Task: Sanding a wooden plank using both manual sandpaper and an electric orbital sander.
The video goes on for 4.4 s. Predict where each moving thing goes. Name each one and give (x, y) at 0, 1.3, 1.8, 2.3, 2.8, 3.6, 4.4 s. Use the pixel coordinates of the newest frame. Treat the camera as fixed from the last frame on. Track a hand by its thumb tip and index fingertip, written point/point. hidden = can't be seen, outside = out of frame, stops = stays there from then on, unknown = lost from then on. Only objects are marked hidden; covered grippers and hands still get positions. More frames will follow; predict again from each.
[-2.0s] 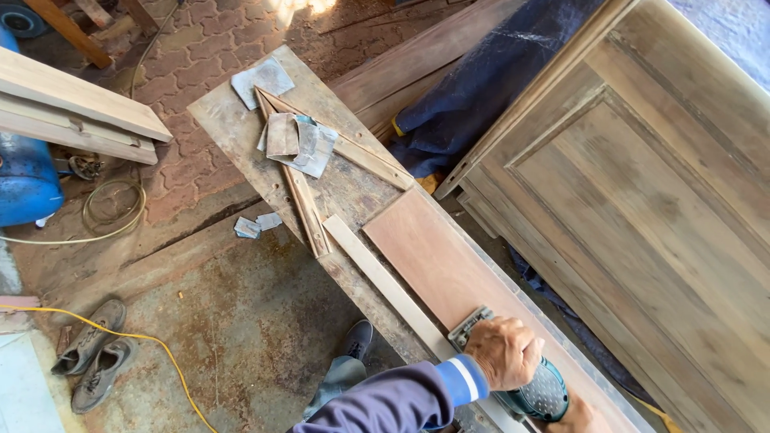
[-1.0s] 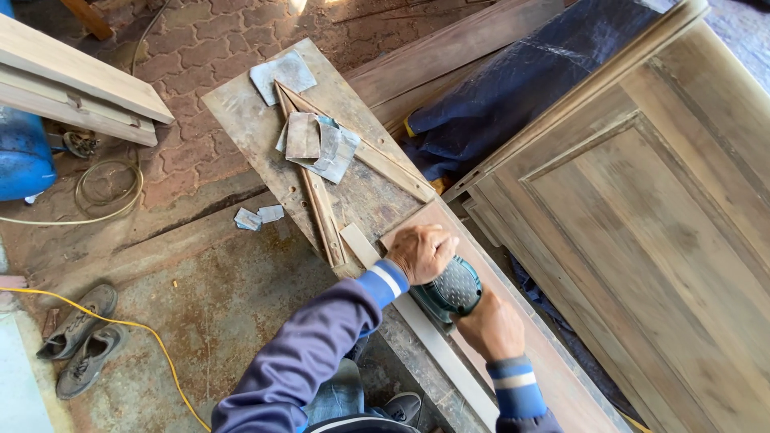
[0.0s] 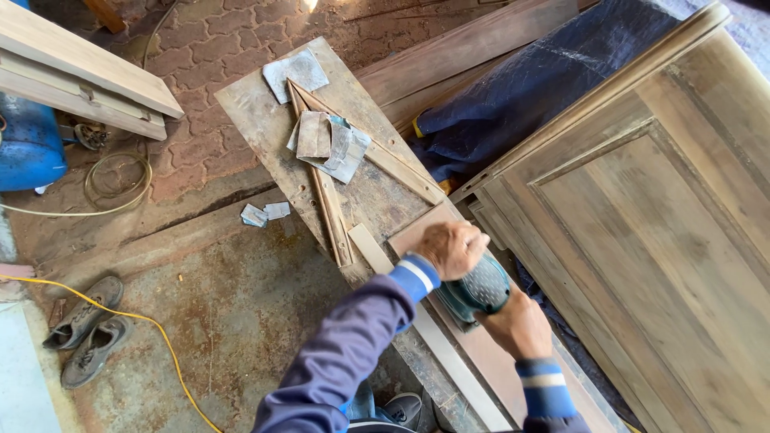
teal electric orbital sander: (475, 286) (483, 281) (467, 229) (485, 227) (440, 246) (467, 320) outside
left hand: (483, 236)/(469, 250) (493, 233)/(479, 247) (479, 179)/(468, 189) (500, 176)/(492, 184) (450, 196)/(438, 207) (477, 272)/(463, 285) (619, 425)/(599, 428)
right hand: (477, 314)/(495, 289) (486, 311)/(504, 289) (469, 256)/(486, 243) (488, 256)/(504, 243) (445, 274)/(464, 259) (468, 348)/(493, 329) unknown

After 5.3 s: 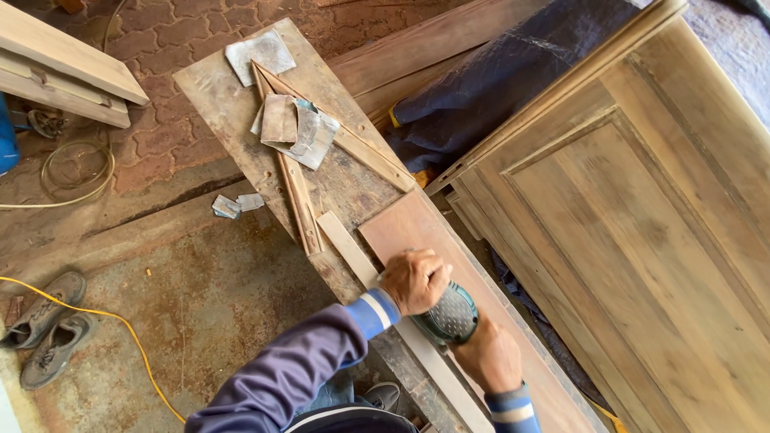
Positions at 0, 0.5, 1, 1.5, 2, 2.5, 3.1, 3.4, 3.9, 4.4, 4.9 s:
teal electric orbital sander: (444, 313) (384, 227) (415, 243) (493, 306) (462, 226) (448, 203) (412, 229) (417, 253) (468, 328) (426, 254) (451, 244)
left hand: (447, 265)/(433, 279) (385, 178)/(372, 196) (417, 195)/(405, 211) (508, 255)/(494, 266) (469, 179)/(454, 195) (457, 157)/(438, 172) (422, 184)/(404, 198) (424, 209)/(407, 226) (480, 280)/(464, 290) (433, 213)/(429, 221) (469, 206)/(461, 215)
right hand: (448, 336)/(471, 312) (391, 254)/(412, 237) (419, 273)/(441, 250) (490, 330)/(507, 313) (465, 252)/(482, 238) (461, 233)/(468, 224) (431, 262)/(440, 255) (433, 287)/(443, 278) (463, 355)/(482, 337) (442, 291)/(448, 279) (462, 282)/(466, 275)

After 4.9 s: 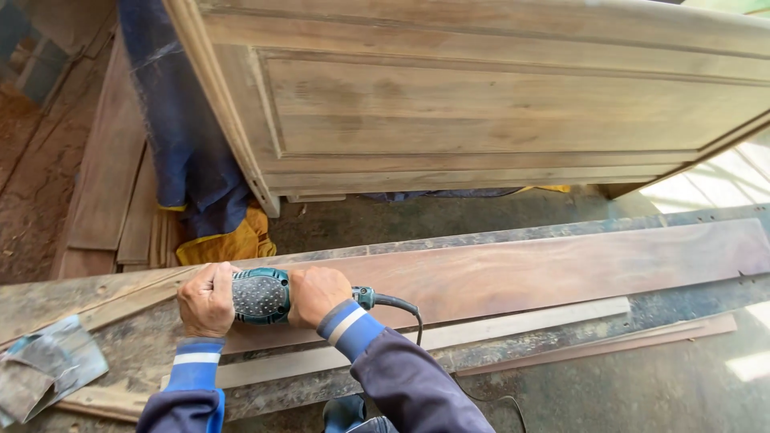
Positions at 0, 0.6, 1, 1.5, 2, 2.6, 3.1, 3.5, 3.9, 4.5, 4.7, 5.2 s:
teal electric orbital sander: (256, 296) (414, 268) (515, 246) (619, 236) (610, 229) (516, 233) (446, 244) (477, 244) (552, 244) (587, 246) (571, 254) (522, 291)
left hand: (225, 263)/(236, 270) (386, 234)/(387, 252) (490, 215)/(487, 234) (619, 208)/(598, 217) (612, 209)/(589, 212) (485, 203)/(488, 223) (410, 210)/(416, 232) (446, 212)/(447, 230) (532, 213)/(522, 225) (575, 224)/(565, 228) (554, 234)/(546, 238) (502, 270)/(496, 280)
right hand: (302, 303)/(302, 292) (449, 270)/(442, 260) (537, 259)/(530, 239) (628, 255)/(623, 233) (616, 245)/(613, 224) (534, 247)/(527, 224) (471, 256)/(463, 230) (498, 258)/(491, 234) (565, 258)/(556, 233) (597, 261)/(588, 235) (582, 269)/(570, 241) (543, 300)/(527, 268)

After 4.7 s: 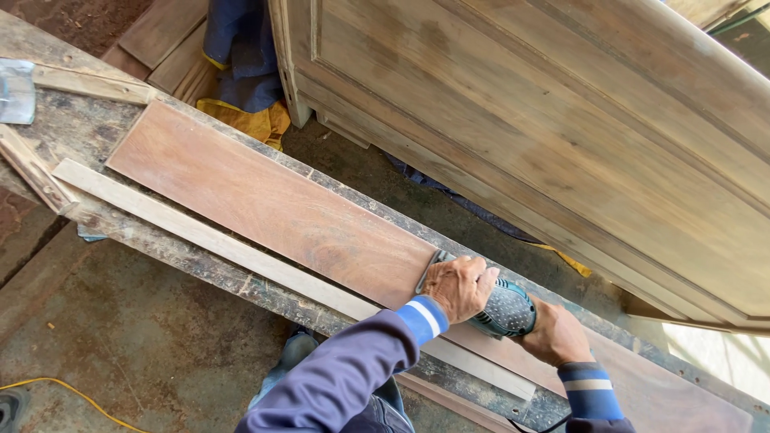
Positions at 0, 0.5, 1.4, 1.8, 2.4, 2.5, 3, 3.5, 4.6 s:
teal electric orbital sander: (502, 308) (430, 308) (488, 350) (422, 314) (435, 329) (457, 337) (558, 374) (580, 373) (354, 292)
left hand: (493, 274)/(486, 276) (418, 272)/(410, 280) (485, 330)/(469, 329) (408, 289)/(398, 294) (420, 304)/(410, 309) (444, 313)/(432, 317) (556, 365)/(538, 350) (585, 374)/(562, 350) (334, 271)/(337, 260)
right hand: (506, 332)/(514, 300) (448, 332)/(455, 297) (502, 375)/(503, 341) (438, 339)/(444, 310) (450, 355)/(458, 318) (473, 366)/(477, 328) (576, 401)/(571, 363) (589, 398)/(592, 363) (379, 315)/(389, 286)

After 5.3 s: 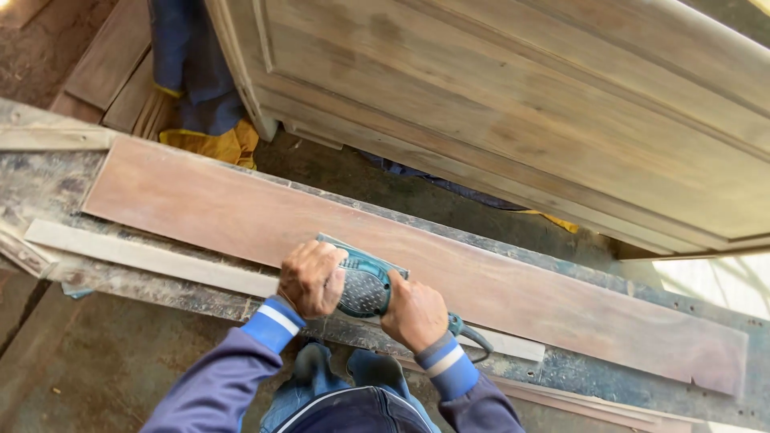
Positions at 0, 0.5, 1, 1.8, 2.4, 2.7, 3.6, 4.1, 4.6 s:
teal electric orbital sander: (360, 285) (492, 322) (542, 309) (517, 264) (630, 312) (654, 318) (587, 345) (551, 310) (450, 246)
left hand: (339, 267)/(342, 257) (482, 302)/(469, 299) (544, 296)/(522, 285) (511, 241)/(495, 243) (647, 292)/(626, 284) (671, 302)/(649, 290) (598, 342)/(577, 320) (555, 287)/(537, 288) (441, 208)/(427, 220)
right hand: (392, 302)/(394, 285) (510, 344)/(509, 314) (548, 329)/(556, 308) (523, 284)/(530, 259) (624, 336)/(634, 320) (646, 345)/(656, 330) (598, 368)/(591, 331) (563, 335)/(556, 302) (459, 265)/(467, 241)

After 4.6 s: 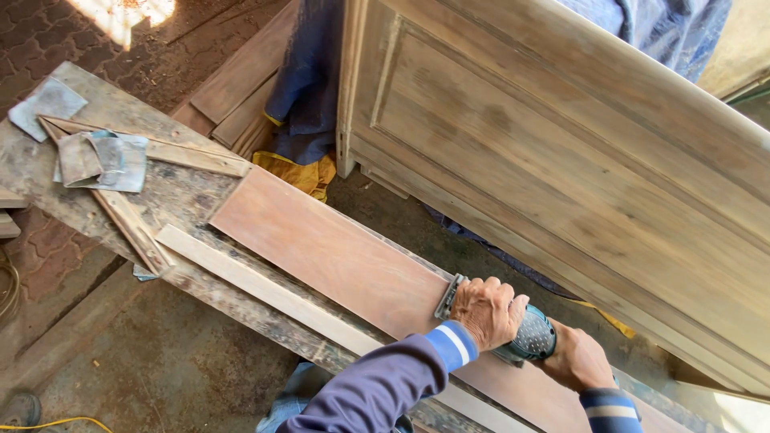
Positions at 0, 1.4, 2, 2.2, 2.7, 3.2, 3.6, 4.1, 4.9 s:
teal electric orbital sander: (522, 333) (267, 177) (393, 251) (447, 282) (554, 353) (631, 402) (653, 423) (592, 399) (444, 314)
left hand: (526, 297)/(505, 303) (249, 129)/(248, 148) (384, 208)/(374, 221) (440, 240)/(428, 250) (555, 315)/(536, 320) (648, 378)/(621, 370) (670, 409)/(641, 394) (597, 380)/(577, 369) (436, 281)/(423, 283)
right hand: (525, 352)/(536, 329) (287, 199)/(300, 180) (404, 274)/(418, 254) (456, 306)/(467, 284) (555, 377)/(566, 353) (624, 427)/(635, 402) outside/(658, 426) (587, 420)/(600, 394) (453, 334)/(467, 313)

